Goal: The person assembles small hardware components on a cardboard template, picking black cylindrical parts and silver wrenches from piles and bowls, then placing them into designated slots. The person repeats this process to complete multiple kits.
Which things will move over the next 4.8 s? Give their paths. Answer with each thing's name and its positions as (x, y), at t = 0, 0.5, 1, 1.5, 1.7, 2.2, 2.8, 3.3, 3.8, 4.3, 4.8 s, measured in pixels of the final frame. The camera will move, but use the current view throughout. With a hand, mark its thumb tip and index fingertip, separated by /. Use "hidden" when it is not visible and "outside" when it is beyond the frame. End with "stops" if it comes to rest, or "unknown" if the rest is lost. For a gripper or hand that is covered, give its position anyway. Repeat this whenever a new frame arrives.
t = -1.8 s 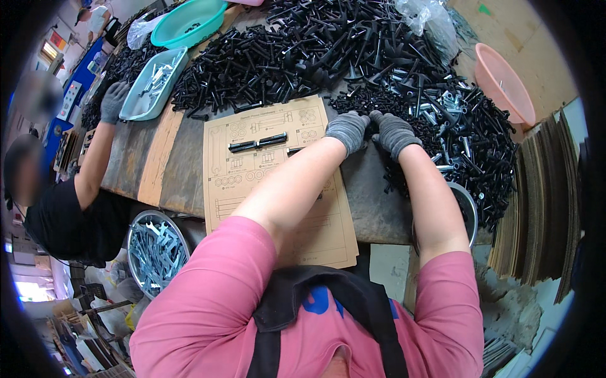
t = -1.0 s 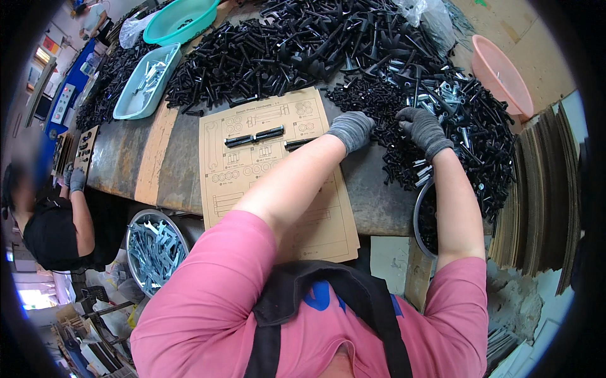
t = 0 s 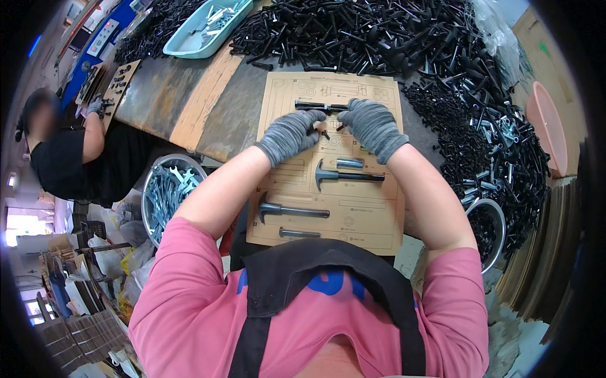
bunch of small black screws: (324, 131) (326, 129) (341, 126) stops
bunch of small black screws: hidden hidden hidden hidden hidden hidden (427, 119) (290, 126) (287, 128) (290, 125) (307, 122)
left hand: (322, 135)/(323, 120) (321, 138)/(324, 123) (339, 133)/(336, 121) (350, 132)/(346, 107) (400, 142)/(403, 119) (420, 124)/(425, 117) (415, 125)/(420, 120) (287, 128)/(294, 122) (288, 129)/(288, 118) (289, 136)/(294, 120) (304, 130)/(304, 117)
right hand: (349, 124)/(345, 119) (348, 128)/(345, 121) (354, 120)/(352, 117) (421, 125)/(420, 119) (444, 150)/(447, 133) (443, 146)/(440, 138) (443, 147)/(437, 140) (425, 139)/(426, 138) (306, 120)/(307, 118) (307, 128)/(307, 123) (321, 119)/(320, 117)

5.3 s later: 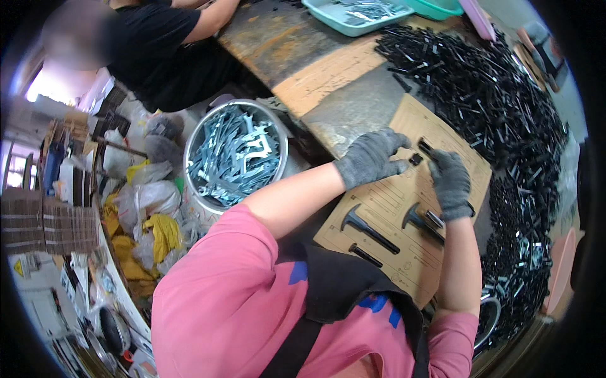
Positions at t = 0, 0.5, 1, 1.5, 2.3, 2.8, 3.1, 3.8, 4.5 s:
silver wrench: hidden hidden hidden (246, 102) (408, 177) (416, 129) (409, 123) (409, 129) (408, 129)
silver wrench: hidden hidden hidden (268, 126) (409, 203) hidden hidden hidden hidden
left hand: (402, 162)/(399, 143) (245, 139)/(242, 132) (255, 143)/(252, 134) (255, 106)/(252, 99) (408, 149)/(416, 167) (408, 126)/(409, 131) (407, 119)/(402, 109) (402, 134)/(393, 119) (401, 135)/(391, 122)
right hand: (432, 165)/(433, 155) (451, 205)/(451, 194) (444, 208)/(445, 197) (395, 192)/(394, 176) (436, 196)/(434, 186) (492, 273)/(499, 263) (464, 326)/(482, 309) (472, 318)/(477, 313) (501, 253)/(499, 249)

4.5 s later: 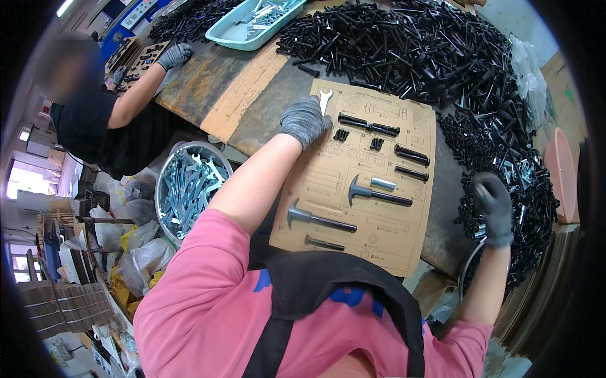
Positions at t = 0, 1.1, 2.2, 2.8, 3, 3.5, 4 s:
printed cardboard template: (359, 173) (359, 173) (359, 173) (359, 173) (359, 173) (359, 173) (345, 170)
bunch of black washers: (480, 184) (360, 102) (351, 100) stops
left hand: (325, 119)/(313, 111) (343, 103)/(351, 96) (344, 102)/(344, 99) (335, 96)/(331, 90) (296, 128)/(292, 116) (274, 232)/(272, 224) (253, 219)/(256, 216)
right hand: (478, 188)/(476, 184) (374, 104)/(371, 99) (357, 105)/(360, 105) (346, 162)/(343, 156) (357, 156)/(352, 146) (427, 212)/(428, 194) (415, 216)/(409, 196)

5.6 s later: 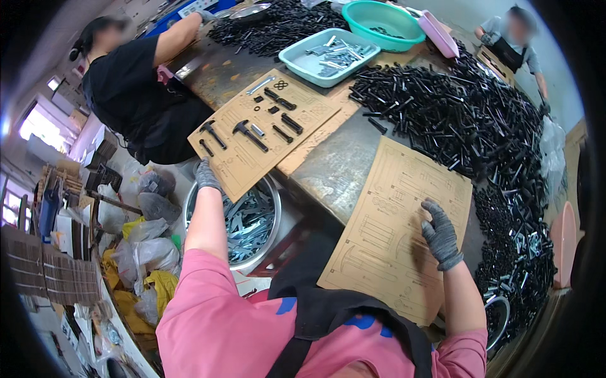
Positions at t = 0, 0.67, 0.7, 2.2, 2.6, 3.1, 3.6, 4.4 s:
pair of long black bolts: hidden hidden hidden (408, 164) (396, 189) (408, 186) (409, 185) (414, 186)
pair of long black bolts: hidden hidden hidden (431, 170) (442, 198) (434, 198) stops
left hand: (205, 156)/(210, 156) (363, 129)/(362, 105) (368, 130)/(367, 106) (408, 174)/(410, 161) (391, 195)/(401, 179) (402, 189)/(407, 179) (402, 188)/(409, 179) (391, 222)/(396, 207)
right hand: (424, 225)/(424, 208) (436, 157)/(435, 146) (436, 154)/(433, 145) (430, 176)/(431, 170) (446, 194)/(448, 185) (430, 202)/(431, 191) (428, 201)/(430, 190) (527, 222)/(524, 206)

